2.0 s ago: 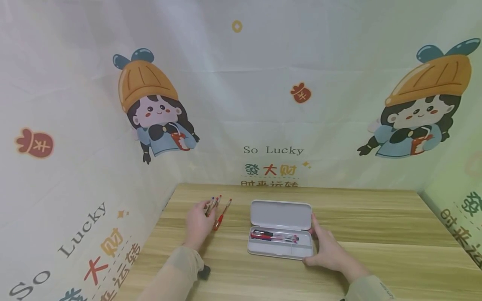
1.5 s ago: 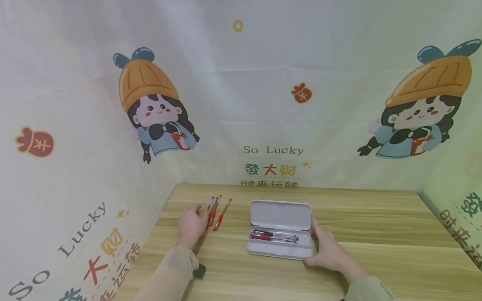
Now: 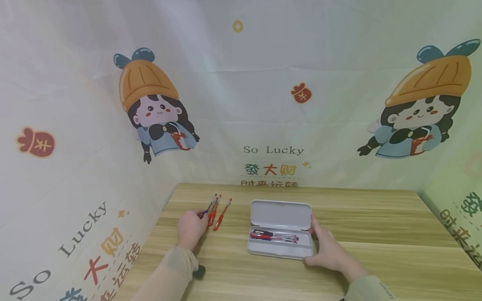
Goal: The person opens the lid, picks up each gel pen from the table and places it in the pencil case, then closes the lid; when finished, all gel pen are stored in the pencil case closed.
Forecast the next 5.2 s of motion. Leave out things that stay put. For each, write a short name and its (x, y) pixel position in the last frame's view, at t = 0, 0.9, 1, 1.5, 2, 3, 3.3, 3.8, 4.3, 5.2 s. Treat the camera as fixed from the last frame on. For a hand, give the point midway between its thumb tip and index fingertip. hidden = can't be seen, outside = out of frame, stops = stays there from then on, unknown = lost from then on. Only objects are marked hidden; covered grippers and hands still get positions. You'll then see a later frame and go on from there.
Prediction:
blue gel pen: (208, 209) (247, 206) (253, 209) (273, 223) (279, 238) (275, 239) stops
left hand: (204, 209) (238, 206) (242, 208) (259, 220) (264, 231) (258, 226) (245, 213) (223, 204) (212, 205) (207, 211)

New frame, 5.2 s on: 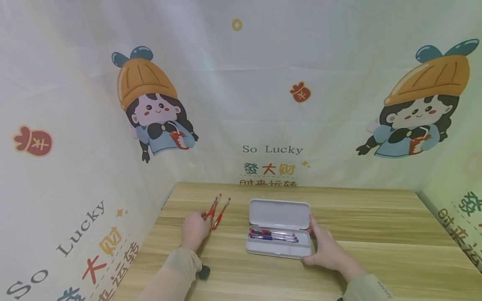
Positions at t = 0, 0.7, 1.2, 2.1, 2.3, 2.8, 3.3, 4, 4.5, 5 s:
red gel pen: (209, 212) (210, 209) (216, 207) (259, 213) (268, 219) (276, 230) stops
left hand: (206, 211) (206, 211) (215, 207) (248, 213) (255, 218) (261, 225) (262, 229) (253, 218) (227, 204) (212, 205)

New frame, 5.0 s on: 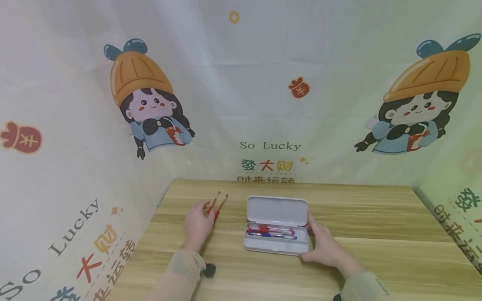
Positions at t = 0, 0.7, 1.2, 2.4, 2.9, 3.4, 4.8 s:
red gel pen: (212, 207) (210, 207) (210, 205) (268, 211) (276, 226) stops
left hand: (209, 202) (206, 208) (206, 208) (250, 214) (257, 223) (258, 226) (228, 202)

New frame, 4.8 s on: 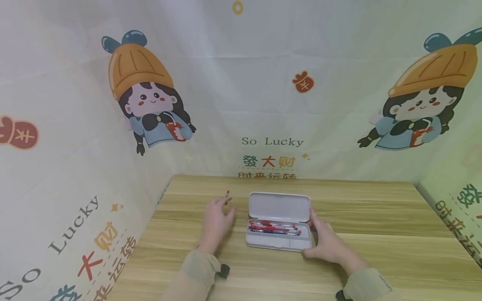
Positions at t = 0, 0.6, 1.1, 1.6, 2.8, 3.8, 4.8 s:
red gel pen: (226, 196) (226, 196) (220, 207) (219, 207) (267, 208) (278, 223) (276, 224)
left hand: (229, 199) (217, 200) (215, 206) (215, 207) (250, 208) (259, 218) (254, 186)

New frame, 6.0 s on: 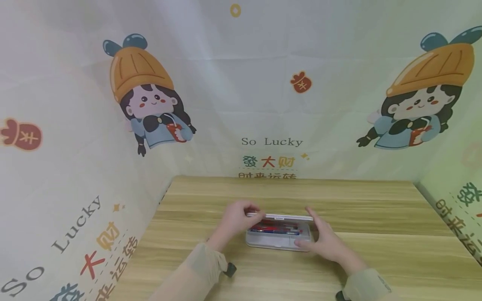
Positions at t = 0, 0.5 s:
left hand: (257, 210) (256, 220)

